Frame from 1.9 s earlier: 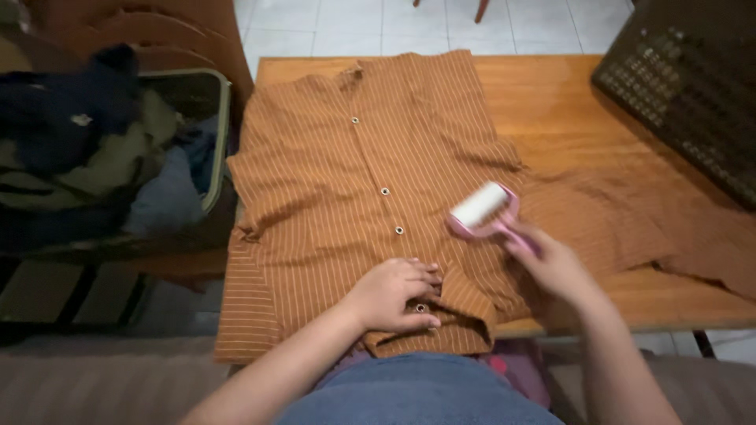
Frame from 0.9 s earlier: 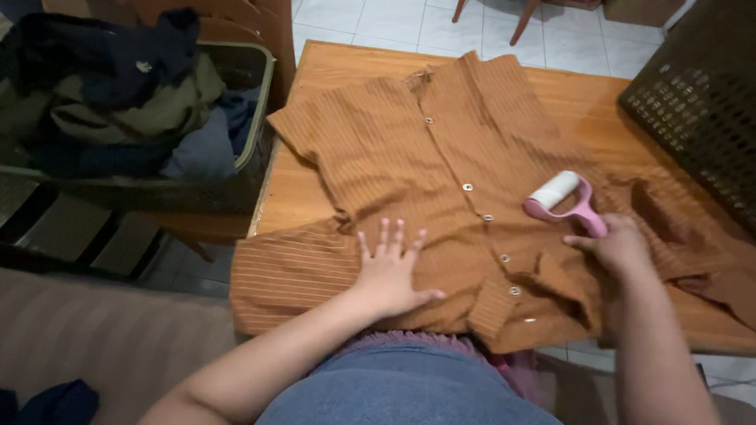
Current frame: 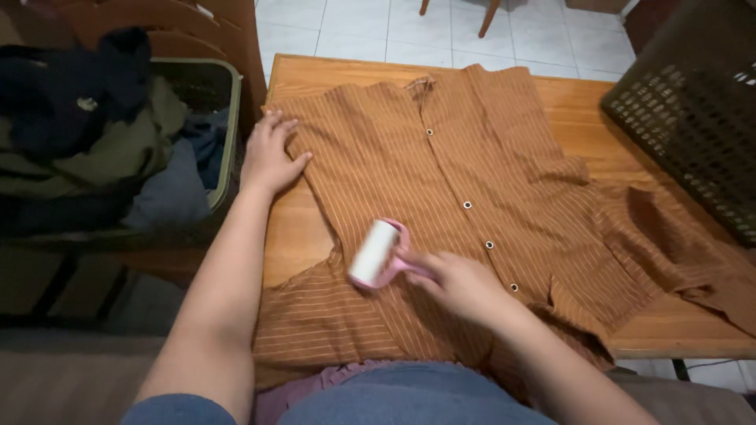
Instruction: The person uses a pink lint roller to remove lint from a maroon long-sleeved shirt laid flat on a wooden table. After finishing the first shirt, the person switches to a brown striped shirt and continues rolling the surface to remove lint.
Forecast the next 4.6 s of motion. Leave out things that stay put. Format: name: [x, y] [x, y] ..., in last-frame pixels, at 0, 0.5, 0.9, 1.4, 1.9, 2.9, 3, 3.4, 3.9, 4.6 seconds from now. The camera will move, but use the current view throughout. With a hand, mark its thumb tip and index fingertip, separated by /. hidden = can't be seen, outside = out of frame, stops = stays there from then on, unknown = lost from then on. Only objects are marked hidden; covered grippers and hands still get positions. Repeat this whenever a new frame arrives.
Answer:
pink lint roller: [383, 256] [474, 289] [367, 173] [404, 196] [369, 138] [384, 92] [380, 84] [466, 215] [424, 254] [490, 284]
brown striped shirt: [451, 215] [448, 218] [452, 214] [447, 202] [446, 210] [433, 213] [430, 210] [445, 207] stops
left hand: [310, 153]/[295, 121] [321, 162]/[303, 143] [294, 151]/[295, 149] [311, 155]/[283, 141] [302, 159]/[281, 143] [302, 157]/[283, 142] [301, 156]/[281, 142] [306, 153]/[288, 141] [348, 246]/[327, 237] [325, 240]/[319, 244]
right hand: [414, 283]/[403, 257] [507, 308]/[494, 278] [383, 193]/[381, 175] [425, 216]/[425, 196] [375, 148]/[382, 137] [390, 104]/[398, 92] [382, 89]/[389, 76] [490, 245]/[484, 219] [444, 280]/[432, 259] [527, 314]/[511, 288]

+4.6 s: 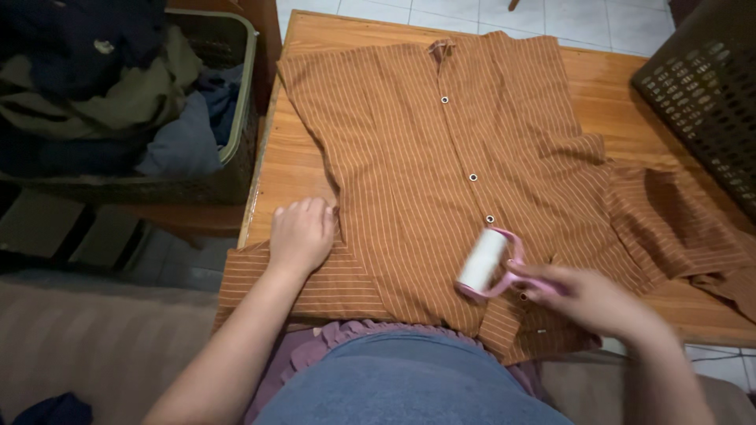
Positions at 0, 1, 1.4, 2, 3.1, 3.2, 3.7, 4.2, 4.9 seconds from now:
pink lint roller: [493, 266] [436, 272] [429, 265] [564, 182] [506, 276] [499, 277] [368, 268] [413, 314] [466, 272]
left hand: [329, 208]/[323, 212] [339, 212]/[330, 213] [327, 208]/[319, 213] [416, 238]/[415, 194] [322, 303]/[311, 226] [298, 299]/[300, 226] [223, 255]/[245, 232] [315, 273]/[302, 234] [271, 284]/[263, 243]
right hand: [527, 298]/[513, 271] [474, 297]/[451, 276] [467, 283]/[453, 271] [579, 216]/[579, 208] [546, 297]/[532, 272] [548, 297]/[525, 274] [406, 281]/[388, 267] [449, 328]/[430, 309] [501, 289]/[493, 269]

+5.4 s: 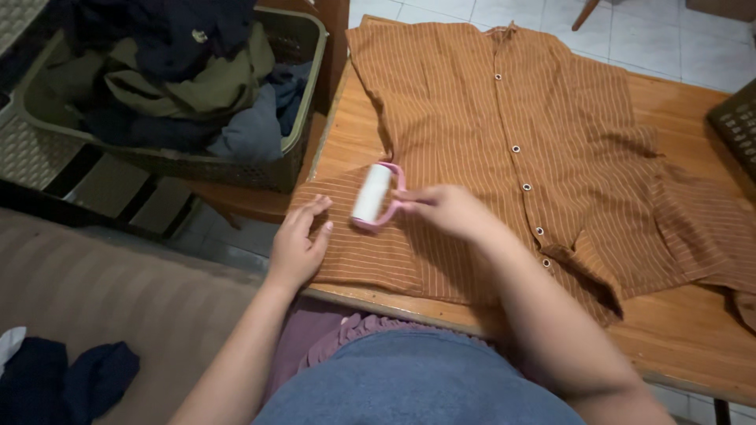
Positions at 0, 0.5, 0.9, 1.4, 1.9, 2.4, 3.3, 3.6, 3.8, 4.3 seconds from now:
pink lint roller: [380, 197] [542, 228] [586, 243] [372, 213] [512, 244] [465, 211] [435, 250] [581, 307] [455, 253] [539, 271]
brown striped shirt: [499, 171] [552, 182] [583, 188] [594, 193] [573, 177] [590, 185] [569, 182] [587, 185] [593, 179] [599, 178]
left hand: [327, 224]/[326, 201] [445, 263]/[445, 211] [385, 237]/[383, 198] [338, 205]/[344, 186] [343, 210]/[344, 186] [351, 217]/[349, 181] [344, 212]/[349, 188] [347, 213]/[355, 199] [351, 221]/[356, 207] [388, 219]/[374, 207]
right hand: [405, 210]/[401, 200] [552, 273]/[586, 222] [620, 253]/[620, 232] [398, 223]/[396, 211] [545, 258]/[542, 247] [493, 219]/[492, 209] [470, 262]/[467, 255] [620, 323]/[614, 315] [488, 264]/[480, 251] [570, 284]/[565, 271]

